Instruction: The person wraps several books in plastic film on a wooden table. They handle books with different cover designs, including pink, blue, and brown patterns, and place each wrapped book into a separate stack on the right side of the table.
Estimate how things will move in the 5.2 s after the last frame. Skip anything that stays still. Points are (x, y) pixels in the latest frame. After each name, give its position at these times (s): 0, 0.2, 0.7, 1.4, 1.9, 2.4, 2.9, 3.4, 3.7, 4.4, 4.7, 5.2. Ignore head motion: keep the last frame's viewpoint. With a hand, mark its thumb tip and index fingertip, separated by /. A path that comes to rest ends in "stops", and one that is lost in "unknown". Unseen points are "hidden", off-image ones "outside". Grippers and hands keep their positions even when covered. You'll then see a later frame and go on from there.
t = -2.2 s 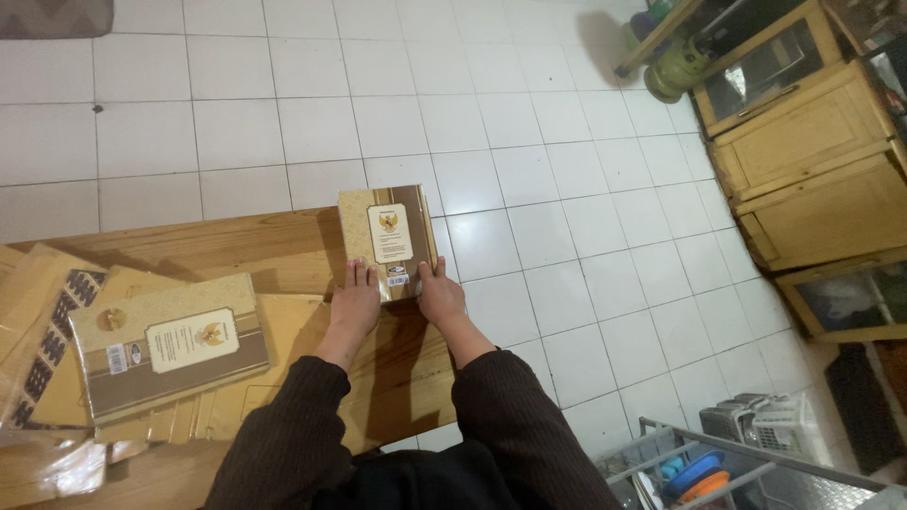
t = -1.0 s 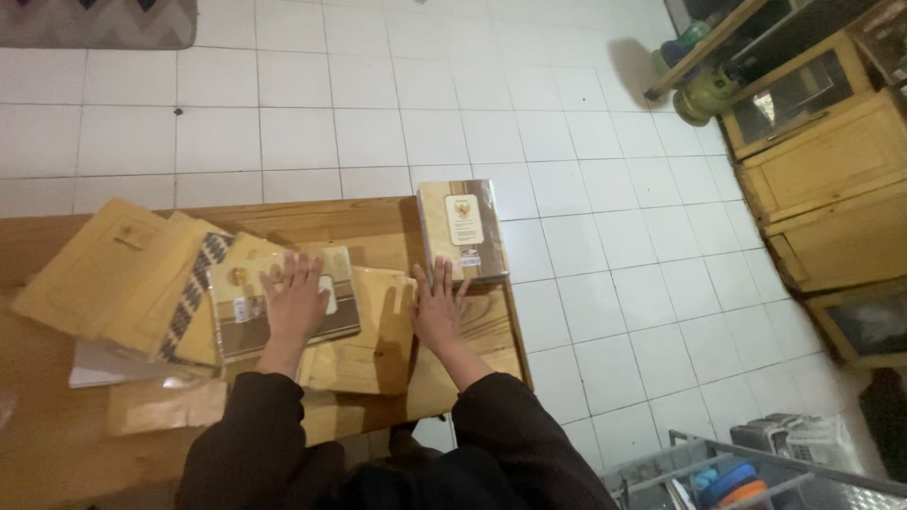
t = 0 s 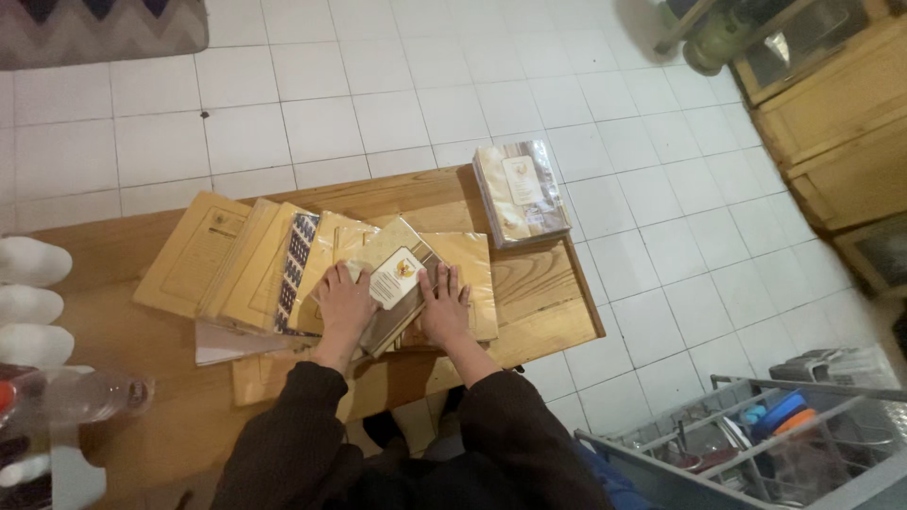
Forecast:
tan and brown book with eagle emblem: (387, 286) (387, 283) (393, 286) (388, 293) (379, 283) (380, 234) (457, 188) (527, 146) (521, 161) (516, 190) stops
left hand: (377, 304)/(366, 271) (380, 304)/(360, 270) (383, 305)/(350, 261) (364, 285)/(337, 282) (338, 282)/(335, 273) (325, 241)/(322, 233) (393, 224)/(394, 215) (480, 197)/(481, 191) (488, 209)/(483, 203) (498, 233)/(481, 218) (510, 247)/(500, 212) (493, 238)/(494, 217)
right hand: (423, 311)/(422, 270) (424, 302)/(422, 265) (431, 307)/(426, 269) (432, 306)/(441, 270) (418, 293)/(429, 257) (417, 240)/(416, 227) (501, 184)/(505, 164) (551, 160)/(598, 113) (533, 195)/(549, 149) (529, 233)/(525, 194) (527, 234)/(525, 194) (529, 246)/(525, 200)

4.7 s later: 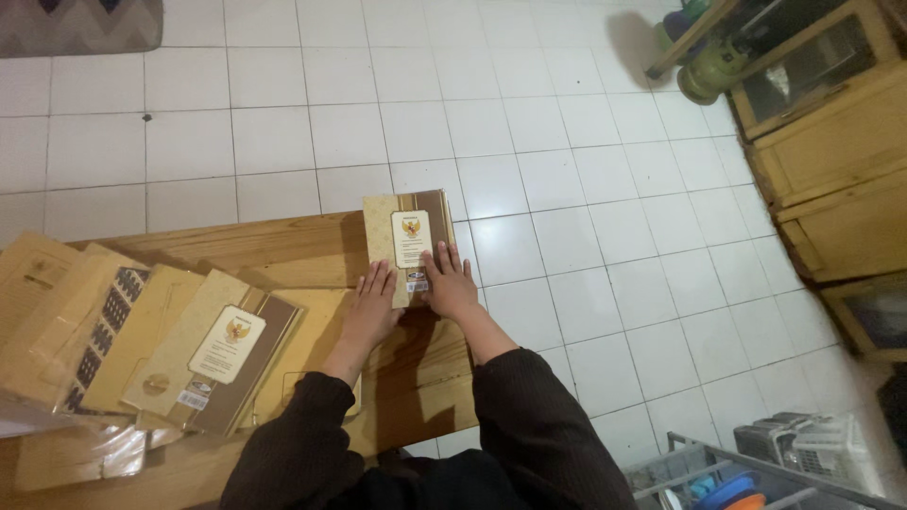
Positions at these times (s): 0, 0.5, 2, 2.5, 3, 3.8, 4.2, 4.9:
left hand: (399, 313)/(391, 271) (386, 298)/(393, 273) (391, 311)/(396, 273) (389, 311)/(396, 274) (398, 317)/(394, 275) (268, 326)/(257, 291) (200, 380)/(191, 335) (193, 404)/(193, 358)
right hand: (424, 297)/(427, 250) (428, 309)/(429, 255) (431, 310)/(427, 257) (431, 311)/(426, 258) (430, 308)/(426, 255) (324, 341)/(333, 278) (244, 394)/(262, 328) (244, 417)/(257, 343)

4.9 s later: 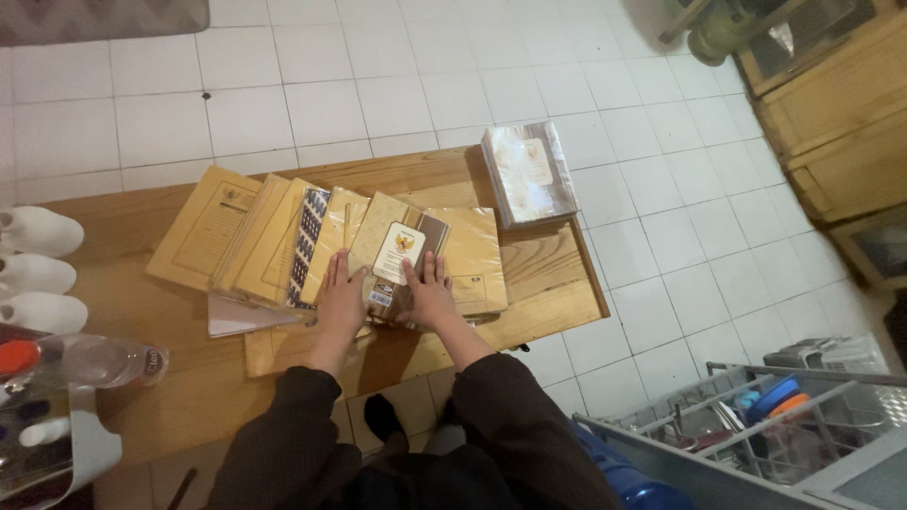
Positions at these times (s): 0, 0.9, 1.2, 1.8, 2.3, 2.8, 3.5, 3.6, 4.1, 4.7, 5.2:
tan and brown book with eagle emblem: (393, 261) (392, 260) (391, 260) (400, 249) (476, 168) (528, 154) (522, 170) (521, 169) (522, 169) (526, 168) (528, 166)
left hand: (369, 305)/(365, 268) (362, 283)/(359, 270) (361, 286)/(358, 268) (356, 273)/(367, 260) (437, 210)/(447, 196) (502, 197)/(503, 183) (502, 221)/(505, 194) (502, 224)/(503, 198) (508, 213)/(503, 197) (523, 222)/(510, 196) (509, 213)/(505, 200)
right hand: (401, 321)/(406, 259) (402, 321)/(406, 262) (399, 321)/(405, 260) (401, 316)/(414, 252) (474, 245)/(502, 185) (544, 216)/(556, 166) (536, 221)/(545, 191) (536, 221)/(544, 191) (540, 219)/(543, 189) (534, 218)/(536, 177) (527, 221)/(532, 181)

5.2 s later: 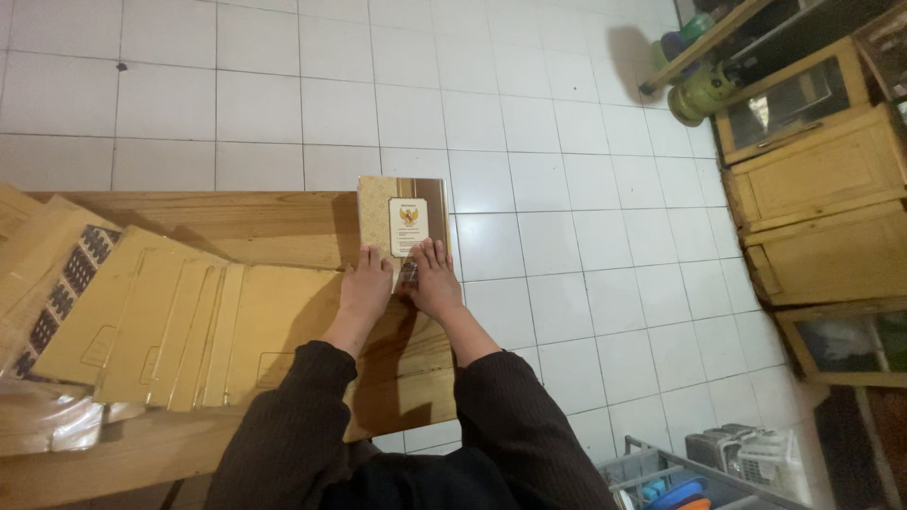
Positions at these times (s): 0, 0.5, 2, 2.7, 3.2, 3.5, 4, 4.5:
dark batik patterned book: (65, 295) (65, 295) (65, 295) (83, 270) (99, 284) outside (17, 258) (34, 269)
left hand: (381, 280)/(382, 262) (385, 276)/(388, 257) (62, 302)/(56, 270) (64, 302)/(53, 285) (85, 292)/(69, 285) outside outside outside
right hand: (404, 292)/(418, 245) (418, 284)/(420, 241) (240, 279)/(250, 231) (87, 350)/(78, 292) (59, 350)/(90, 284) (74, 297)/(120, 248) (83, 273)/(124, 234) (89, 275)/(120, 237)

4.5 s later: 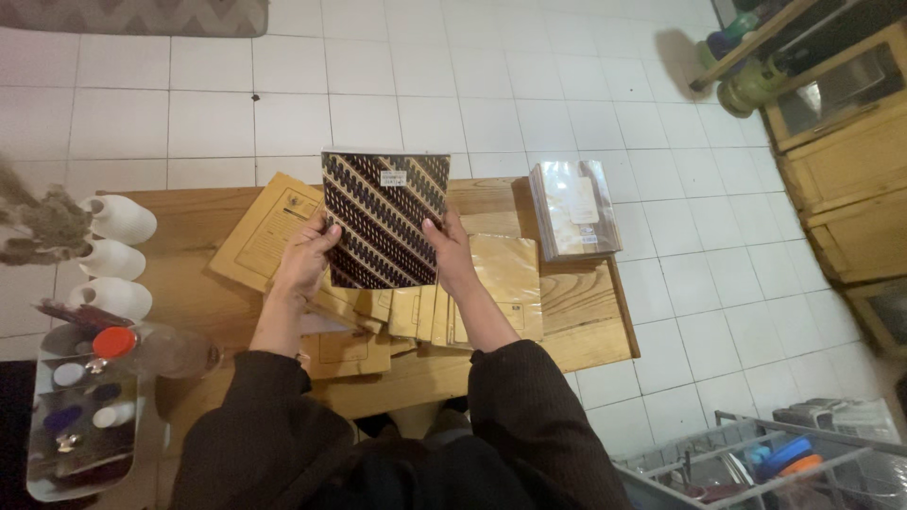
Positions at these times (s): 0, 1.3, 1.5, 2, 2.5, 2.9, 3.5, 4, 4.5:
dark batik patterned book: (384, 221) (419, 211) (411, 197) (460, 206) (557, 188) (574, 190) (564, 203) stops
left hand: (338, 227)/(347, 208) (374, 227)/(373, 223) (378, 220)/(378, 208) (421, 243)/(428, 220) (519, 218)/(518, 209) (545, 217)/(539, 209) (541, 228)/(533, 211) (546, 229)/(535, 200) (550, 240)/(548, 211)
right hand: (425, 222)/(430, 198) (463, 210)/(521, 181) (454, 222)/(497, 193) (500, 228)/(527, 194) (590, 204)/(617, 175) (592, 213)/(614, 180) (571, 237)/(582, 204) stops

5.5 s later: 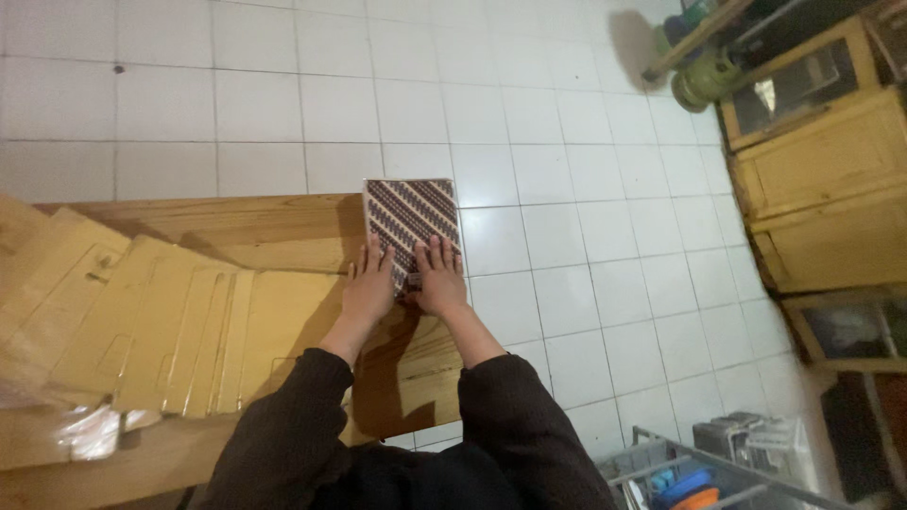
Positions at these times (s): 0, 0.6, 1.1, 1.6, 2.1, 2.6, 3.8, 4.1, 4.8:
yellow plastic-wrapped book: (298, 339) (298, 339) (298, 339) (217, 337) (213, 338) (208, 341) (204, 319) (293, 321) (399, 354)
left hand: (389, 279)/(389, 248) (349, 276)/(341, 246) (269, 355)/(288, 312) (184, 382)/(160, 319) (179, 359)/(165, 316) (178, 363)/(152, 334) (204, 346)/(204, 337) (292, 353)/(284, 321) (375, 391)/(351, 351)
right hand: (412, 297)/(419, 242) (411, 281)/(415, 227) (292, 320)/(298, 278) (213, 376)/(239, 310) (217, 372)/(238, 312) (210, 373)/(236, 312) (182, 397)/(203, 328) (312, 390)/(317, 351) (444, 392)/(456, 351)

